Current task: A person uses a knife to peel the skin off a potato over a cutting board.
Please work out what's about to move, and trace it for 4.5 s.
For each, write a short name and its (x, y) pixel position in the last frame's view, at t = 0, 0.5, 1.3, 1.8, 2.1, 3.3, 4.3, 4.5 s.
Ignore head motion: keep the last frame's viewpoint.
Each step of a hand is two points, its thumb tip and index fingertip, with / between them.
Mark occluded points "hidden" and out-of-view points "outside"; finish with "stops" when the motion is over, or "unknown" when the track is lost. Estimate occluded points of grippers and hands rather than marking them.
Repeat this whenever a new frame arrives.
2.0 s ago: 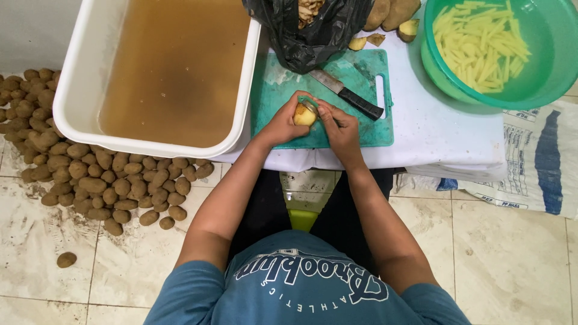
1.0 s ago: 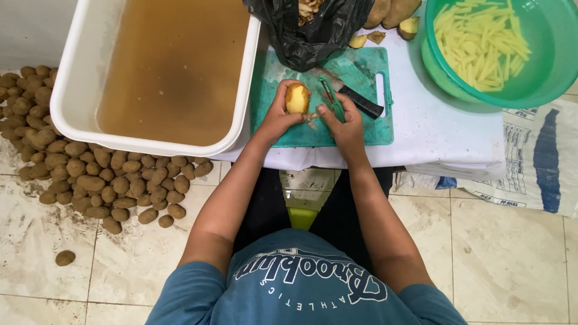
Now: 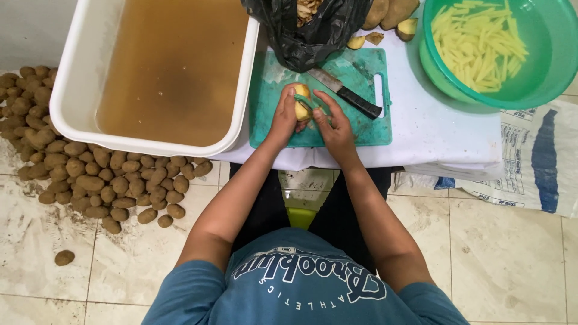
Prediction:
partly peeled potato: (301, 102) (300, 100) (303, 103) (305, 104) (302, 105) (304, 110) stops
left hand: (289, 89)/(302, 84) (287, 89)/(301, 85) (291, 90)/(307, 87) (292, 91)/(307, 88) (293, 89)/(309, 88) (299, 93)/(314, 92) (300, 99)/(315, 92) (299, 101)/(316, 94)

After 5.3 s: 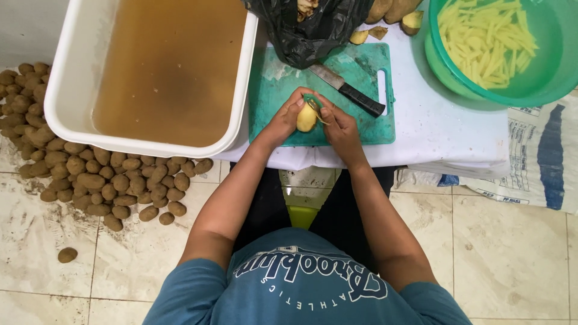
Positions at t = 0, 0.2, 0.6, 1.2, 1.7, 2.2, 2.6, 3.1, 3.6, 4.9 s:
green vegetable peeler: (314, 104) (316, 101) (324, 98) (310, 109) (318, 106) (331, 95) (335, 94) (316, 105) stops
left hand: (303, 100)/(318, 99) (305, 100)/(318, 97) (309, 104)/(312, 96) (312, 127)/(315, 97) (312, 131)/(318, 101) (315, 126)/(318, 91) stops
right hand: (323, 113)/(317, 99) (325, 111)/(319, 101) (329, 103)/(323, 95) (319, 116)/(316, 94) (325, 109)/(318, 101) (330, 103)/(326, 97) (330, 102)/(337, 89) (327, 109)/(323, 91) (324, 110)/(318, 93) (328, 109)/(323, 92)

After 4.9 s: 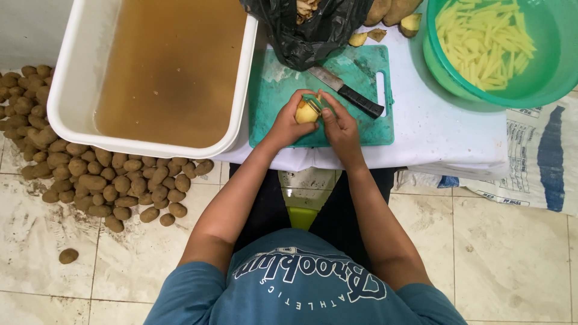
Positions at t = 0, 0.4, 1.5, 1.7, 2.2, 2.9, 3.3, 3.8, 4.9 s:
partly peeled potato: (307, 110) (309, 111) (307, 107) (302, 103) (301, 105) (306, 109) (308, 110) (290, 101) (290, 98)
green vegetable peeler: (314, 104) (317, 101) (324, 97) (328, 94) (330, 99) (336, 97) (343, 100) (324, 104) (299, 105)
left hand: (319, 127)/(315, 96) (318, 127)/(315, 100) (316, 124)/(315, 93) (312, 120)/(309, 86) (308, 121)/(307, 88) (310, 122)/(311, 91) (310, 124)/(314, 93) (292, 110)/(290, 81) (281, 89)/(287, 83)
right hand: (328, 110)/(324, 93) (327, 108)/(323, 97) (334, 103)/(326, 97) (335, 104)/(330, 95) (328, 106)/(327, 101) (321, 108)/(327, 102) (327, 105)/(328, 106) (313, 118)/(327, 98) (311, 111)/(309, 96)

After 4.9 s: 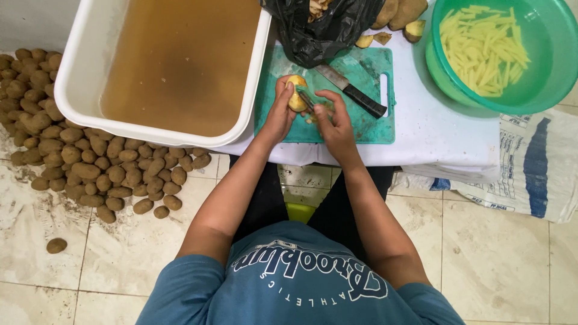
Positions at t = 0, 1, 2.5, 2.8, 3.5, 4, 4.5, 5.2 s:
partly peeled potato: (297, 93) (298, 94) (302, 100) (302, 104) (303, 107) (309, 109) (299, 103) (302, 113)
green vegetable peeler: (308, 99) (302, 95) (302, 102) (306, 96) (309, 95) (318, 88) (344, 84) (328, 93)
left hand: (289, 83)/(294, 78) (288, 80)/(297, 77) (290, 84)/(309, 83) (293, 85)/(310, 85) (296, 86)/(310, 90) (305, 91)/(319, 98) (291, 83)/(309, 89) (303, 95)/(320, 102)
right hand: (319, 105)/(318, 91) (312, 106)/(307, 87) (310, 111)/(311, 89) (315, 107)/(313, 89) (318, 106)/(315, 86) (328, 101)/(321, 92) (345, 94)/(333, 83) (325, 106)/(333, 86)

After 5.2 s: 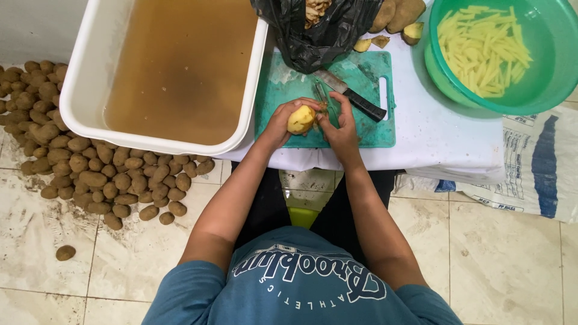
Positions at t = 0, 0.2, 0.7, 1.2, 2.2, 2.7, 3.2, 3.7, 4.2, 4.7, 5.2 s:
partly peeled potato: (301, 119) (301, 119) (299, 117) (299, 115) (299, 106) (302, 113) (306, 114) (307, 115) (311, 118) (301, 107) (302, 104)
green vegetable peeler: (325, 99) (333, 93) (340, 95) (340, 94) (318, 104) (308, 106) (312, 102) (313, 108) (319, 99) (327, 97) (303, 107)
left hand: (301, 102)/(318, 108) (300, 102)/(317, 106) (299, 99)/(316, 103) (296, 97)/(316, 99) (288, 92)/(303, 87) (293, 97)/(311, 96) (298, 100)/(311, 103) (300, 102)/(315, 100) (305, 106)/(317, 102) (288, 94)/(309, 89) (289, 91)/(309, 87)
right hand: (323, 112)/(331, 92) (326, 112)/(336, 93) (334, 112)/(342, 95) (334, 112)/(340, 96) (327, 110)/(324, 99) (317, 111)/(311, 97) (322, 108)/(317, 101) (323, 114)/(316, 101) (328, 108)/(319, 101) (337, 105)/(328, 95) (312, 113)/(316, 89)

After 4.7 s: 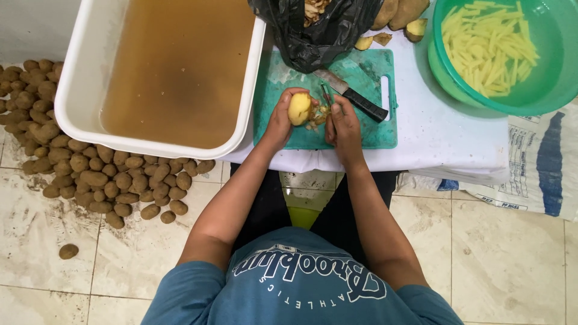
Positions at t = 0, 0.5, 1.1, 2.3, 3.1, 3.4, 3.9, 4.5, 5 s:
green vegetable peeler: (327, 97) (302, 109) (308, 100) (329, 96) (301, 108) (298, 108) (298, 108) (299, 109) (301, 103)
left hand: (287, 95)/(308, 90) (288, 91)/(309, 87) (292, 91)/(308, 93) (292, 92)/(301, 87) (281, 86)/(295, 83) (285, 86)/(297, 84) stops
right hand: (336, 106)/(328, 96) (311, 114)/(316, 90) (316, 110)/(312, 94) (315, 111)/(331, 97) (310, 115)/(310, 97) (308, 116)/(307, 98) (309, 115)/(306, 96) (309, 115)/(304, 99) (312, 113)/(309, 99)

